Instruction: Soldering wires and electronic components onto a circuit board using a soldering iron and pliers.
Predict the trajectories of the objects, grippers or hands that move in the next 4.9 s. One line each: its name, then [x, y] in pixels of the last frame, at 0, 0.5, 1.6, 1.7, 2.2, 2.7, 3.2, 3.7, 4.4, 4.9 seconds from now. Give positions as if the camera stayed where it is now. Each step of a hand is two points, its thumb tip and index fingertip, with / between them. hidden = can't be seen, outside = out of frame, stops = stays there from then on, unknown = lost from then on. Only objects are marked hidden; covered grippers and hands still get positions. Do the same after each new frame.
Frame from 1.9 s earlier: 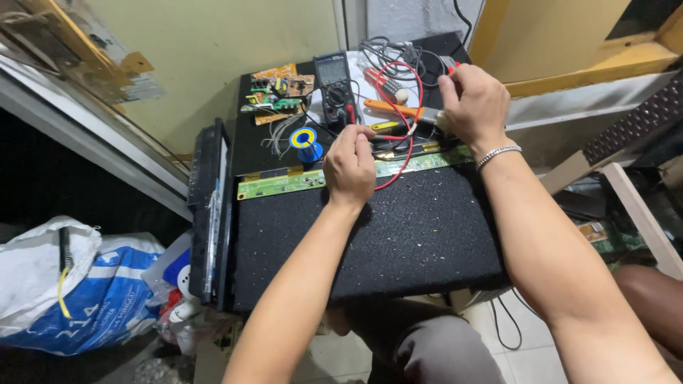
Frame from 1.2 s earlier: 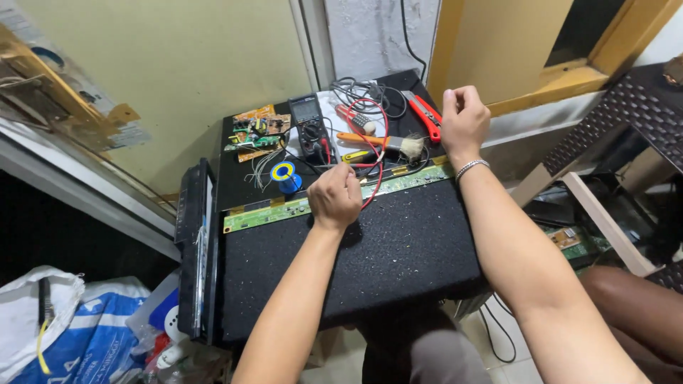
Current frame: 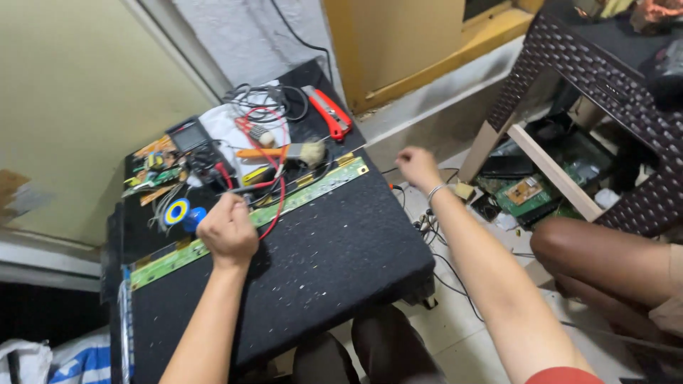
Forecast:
orange soldering iron: [396, 187] hidden [445, 165] [439, 161] [342, 117] [307, 133] [282, 63] [241, 131] [214, 161] [214, 165]
blue solder wire spool: [185, 214] [185, 214] [185, 214] [185, 214] [185, 214] [185, 214] [185, 214] [187, 215] [221, 195] [222, 185]
left hand: [239, 205]/[245, 213] [233, 210]/[242, 220] [238, 207]/[245, 217] [242, 209]/[251, 217] [361, 121]/[376, 144] [342, 119]/[353, 134] [172, 233]/[161, 190] [196, 223]/[166, 200] [228, 182]/[199, 144] [239, 183]/[227, 176]
right hand: [397, 159]/[396, 156] [383, 192]/[379, 189] [445, 168]/[448, 175] [441, 168]/[445, 170] [376, 123]/[379, 113] [337, 180]/[329, 174] [309, 69]/[303, 44] [258, 143]/[248, 113] [229, 175]/[215, 159] [231, 174]/[214, 165]

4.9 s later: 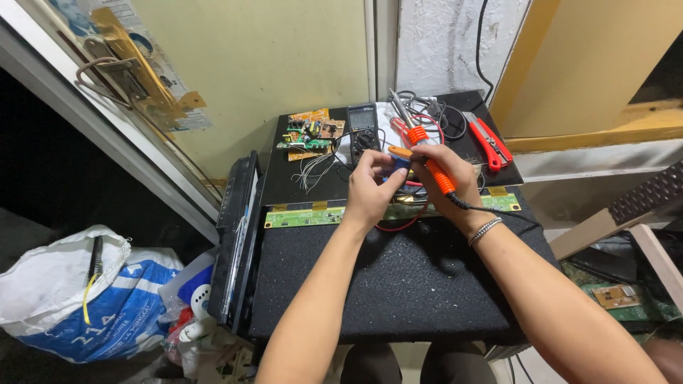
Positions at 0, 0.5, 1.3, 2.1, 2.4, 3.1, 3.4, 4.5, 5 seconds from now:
orange soldering iron: [424, 148] [419, 155] [419, 155] [423, 151] [447, 136] [490, 142] [485, 146] stops
blue solder wire spool: [397, 167] [401, 178] [404, 181] [404, 188] [387, 189] [374, 202] stops
left hand: [406, 171]/[393, 162] [398, 171]/[395, 169] [398, 174]/[396, 173] [411, 174]/[409, 171] [399, 175]/[401, 162] [387, 191]/[386, 194] [391, 193]/[389, 195] stops
right hand: [413, 162]/[410, 149] [411, 166]/[405, 159] [414, 164]/[406, 161] [416, 162]/[407, 159] [434, 148]/[436, 140] [491, 127]/[497, 146] [487, 130]/[492, 147] [485, 131]/[492, 148] [484, 130]/[481, 142]

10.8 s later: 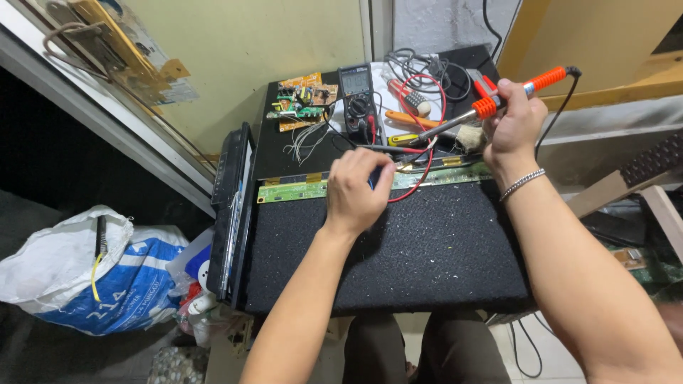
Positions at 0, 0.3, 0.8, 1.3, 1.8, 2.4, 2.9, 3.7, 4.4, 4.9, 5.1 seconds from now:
orange soldering iron: [497, 102] [507, 99] [529, 94] [552, 93] [561, 91] [489, 85] [481, 113] [573, 124] [564, 154] stops
blue solder wire spool: [374, 177] [393, 222] [390, 209] [386, 196] stops
left hand: [392, 167]/[391, 169] [411, 224]/[396, 211] [423, 168]/[417, 175] [436, 168]/[437, 173] [432, 170]/[433, 172] [422, 169]/[419, 170] [426, 174]/[422, 176] [443, 179]/[444, 180] stops
right hand: [503, 82]/[494, 97] [517, 79]/[503, 95] [542, 76]/[530, 94] [570, 77]/[555, 91] [585, 75]/[568, 87] [467, 110]/[475, 80] [467, 158]/[465, 109] [579, 114]/[580, 113] [577, 134]/[568, 148] stops

